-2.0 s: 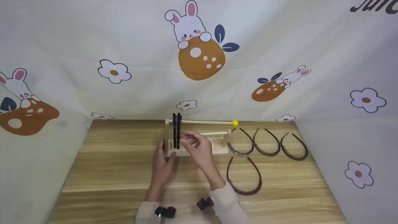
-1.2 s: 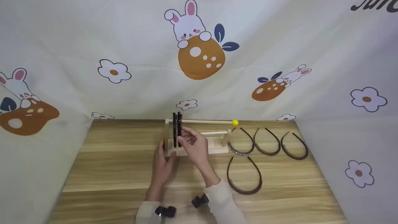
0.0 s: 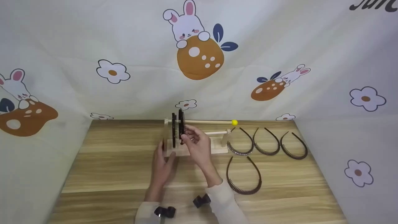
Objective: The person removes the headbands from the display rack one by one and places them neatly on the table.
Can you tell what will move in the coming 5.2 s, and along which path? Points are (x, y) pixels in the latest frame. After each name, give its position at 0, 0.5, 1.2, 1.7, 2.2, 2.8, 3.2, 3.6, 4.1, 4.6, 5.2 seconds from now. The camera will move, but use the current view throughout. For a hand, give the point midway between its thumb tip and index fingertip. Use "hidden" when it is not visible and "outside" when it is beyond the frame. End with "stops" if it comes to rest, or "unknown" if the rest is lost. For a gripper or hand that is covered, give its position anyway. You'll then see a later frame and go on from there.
black toothed headband: (182, 126) (184, 123) (188, 120) (195, 118) (203, 117) (212, 117) (219, 116) (226, 115) (236, 115) (242, 115) (251, 115)
right hand: (180, 133) (182, 131) (188, 128) (196, 126) (204, 125) (213, 125) (220, 124) (229, 124) (239, 123) (243, 124) (246, 127)

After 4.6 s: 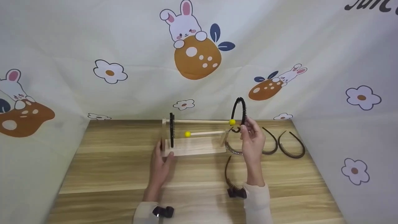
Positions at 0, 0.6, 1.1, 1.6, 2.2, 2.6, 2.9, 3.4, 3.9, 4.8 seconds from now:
black toothed headband: (239, 114) (248, 115) (251, 122) (251, 129) (252, 143) (255, 147) (259, 152) (265, 160) (272, 167) (275, 176)
right hand: (241, 123) (244, 126) (248, 133) (251, 141) (257, 155) (261, 163) (264, 168) (272, 175) (279, 183) (284, 190)

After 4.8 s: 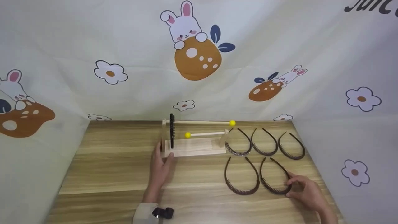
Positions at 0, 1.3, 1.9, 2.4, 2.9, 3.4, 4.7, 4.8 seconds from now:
right hand: (284, 192) (268, 173) (246, 158) (224, 153) (209, 149) (196, 146) (171, 135) (170, 135)

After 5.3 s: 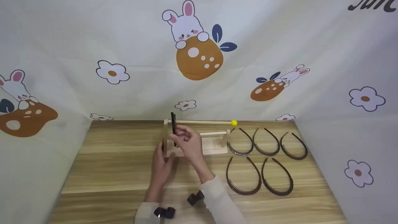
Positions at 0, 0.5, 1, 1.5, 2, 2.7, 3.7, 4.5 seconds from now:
black toothed headband: (174, 129) (177, 126) (182, 122) (191, 120) (201, 118) (211, 117) (226, 116) (239, 115)
right hand: (170, 133) (175, 130) (182, 126) (193, 126) (203, 124) (213, 123) (228, 122) (241, 122)

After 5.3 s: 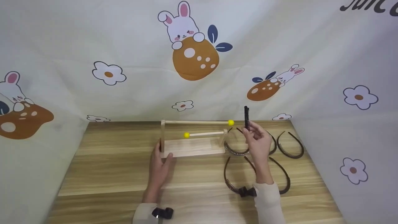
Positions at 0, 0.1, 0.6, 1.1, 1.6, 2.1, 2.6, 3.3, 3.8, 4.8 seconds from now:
black toothed headband: (247, 120) (248, 121) (252, 126) (251, 136) (255, 142) (264, 149) (278, 161) (295, 171) (305, 176) (305, 177)
right hand: (243, 127) (244, 129) (251, 134) (253, 146) (255, 157) (266, 166) (284, 177) (302, 186) (310, 192) (310, 195)

